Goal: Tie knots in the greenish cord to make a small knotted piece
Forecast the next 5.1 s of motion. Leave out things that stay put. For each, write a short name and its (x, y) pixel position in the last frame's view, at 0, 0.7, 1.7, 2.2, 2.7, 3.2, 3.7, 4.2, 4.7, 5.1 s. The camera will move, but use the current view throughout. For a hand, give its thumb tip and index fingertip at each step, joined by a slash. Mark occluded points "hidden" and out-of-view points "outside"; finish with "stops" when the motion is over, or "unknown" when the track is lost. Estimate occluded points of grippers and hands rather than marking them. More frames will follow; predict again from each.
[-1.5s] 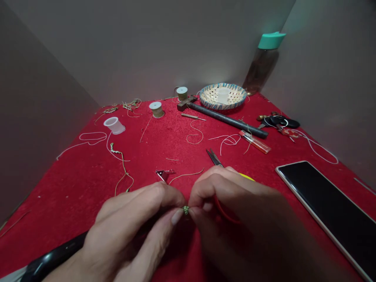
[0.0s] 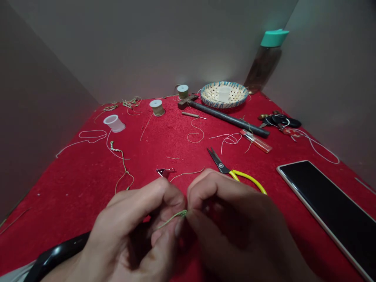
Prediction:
green knotted cord: (184, 213) (187, 211) (187, 205) (185, 202) (182, 207) (183, 202) (186, 203) (185, 201) (186, 205) (187, 207)
left hand: (173, 221)/(164, 228) (159, 177)/(160, 167) (168, 209)/(177, 209) (176, 196)/(180, 201) (173, 196)/(171, 214) (172, 199)/(175, 201) (174, 209)/(174, 207) (180, 206)/(179, 214) (168, 199)/(179, 197) (177, 202)/(182, 208)
right hand: (192, 209)/(199, 226) (189, 206)/(198, 218) (198, 206)/(196, 214) (194, 206)/(195, 218) (194, 206)/(194, 223) (194, 206)/(193, 217) (195, 205)/(194, 214) (194, 207)/(193, 216) (194, 202)/(194, 211) (196, 205)/(193, 214)

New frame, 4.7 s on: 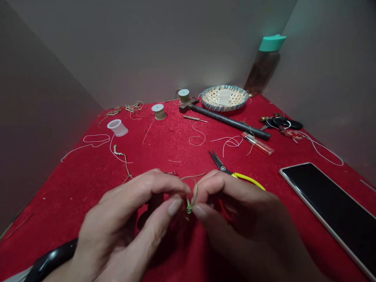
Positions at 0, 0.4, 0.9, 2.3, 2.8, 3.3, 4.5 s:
green knotted cord: (189, 208) (190, 210) (190, 211) (193, 211) (191, 214) (188, 218) (189, 214)
left hand: (171, 202)/(182, 200) (180, 206)/(185, 211) (185, 203)/(188, 217) (181, 204)/(186, 221) (196, 208)/(192, 216) (171, 219)/(175, 235) (180, 203)/(183, 228)
right hand: (197, 205)/(196, 214) (199, 208)/(196, 217) (200, 207)/(197, 218) (204, 207)/(200, 215) (199, 209)/(197, 220) (200, 212)/(199, 221) (197, 215)/(202, 224)

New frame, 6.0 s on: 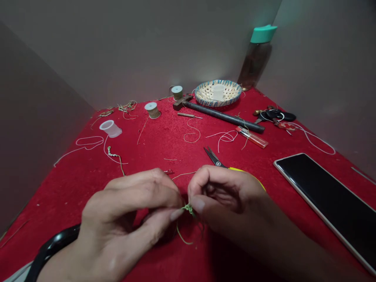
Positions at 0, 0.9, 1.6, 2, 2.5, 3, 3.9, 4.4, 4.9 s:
left hand: (175, 212)/(184, 221) (183, 199)/(177, 205) (166, 196)/(164, 203) (176, 181)/(177, 175) (184, 207)/(177, 217) (181, 210)/(175, 217) (182, 207)/(180, 220) (184, 205)/(181, 213) (181, 202)/(179, 212)
right hand: (192, 208)/(193, 208) (191, 210)/(197, 212) (191, 202)/(195, 203) (193, 207)/(198, 206) (194, 205)/(199, 211) (190, 198)/(191, 205) (185, 209)/(196, 215) (182, 202)/(196, 210) (186, 206)/(193, 216)

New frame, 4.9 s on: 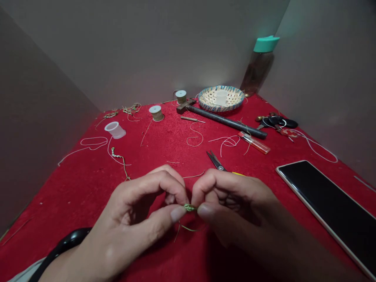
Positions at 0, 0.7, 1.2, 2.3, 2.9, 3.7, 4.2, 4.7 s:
green knotted cord: (189, 208) (190, 216) (190, 215) (190, 208) (190, 207) (192, 205) (189, 211) (190, 206)
left hand: (187, 205)/(185, 215) (190, 212)/(182, 220) (191, 210)/(187, 218) (184, 205)/(186, 221) (182, 201)/(187, 208) (182, 200)/(192, 211) (188, 206)/(189, 211) (191, 210)/(183, 212)
right hand: (191, 209)/(198, 219) (192, 210)/(202, 222) (192, 205)/(198, 217) (194, 198)/(201, 217) (196, 196)/(197, 211) (196, 197)/(199, 213) stops

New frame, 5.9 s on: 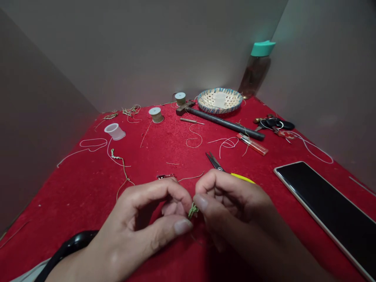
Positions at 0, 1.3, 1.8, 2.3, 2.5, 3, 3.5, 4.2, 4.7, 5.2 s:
left hand: (189, 215)/(188, 222) (188, 207)/(186, 215) (174, 209)/(185, 220) (189, 231)/(201, 232) (196, 216)/(189, 217) (171, 208)/(180, 215) unknown
right hand: (193, 198)/(198, 216) (196, 205)/(198, 220) (197, 206)/(195, 221) (207, 209)/(206, 230) (208, 209)/(203, 229) (206, 209)/(203, 231) (211, 215)/(207, 229) (196, 211)/(201, 229) (201, 211)/(197, 221) (204, 215)/(204, 234)

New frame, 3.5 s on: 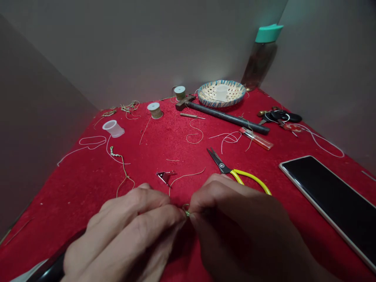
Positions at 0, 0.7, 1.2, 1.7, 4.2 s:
right hand: (212, 215)/(208, 232) (197, 210)/(202, 230) (201, 211)/(197, 222) (204, 215)/(204, 236) (217, 213)/(189, 232)

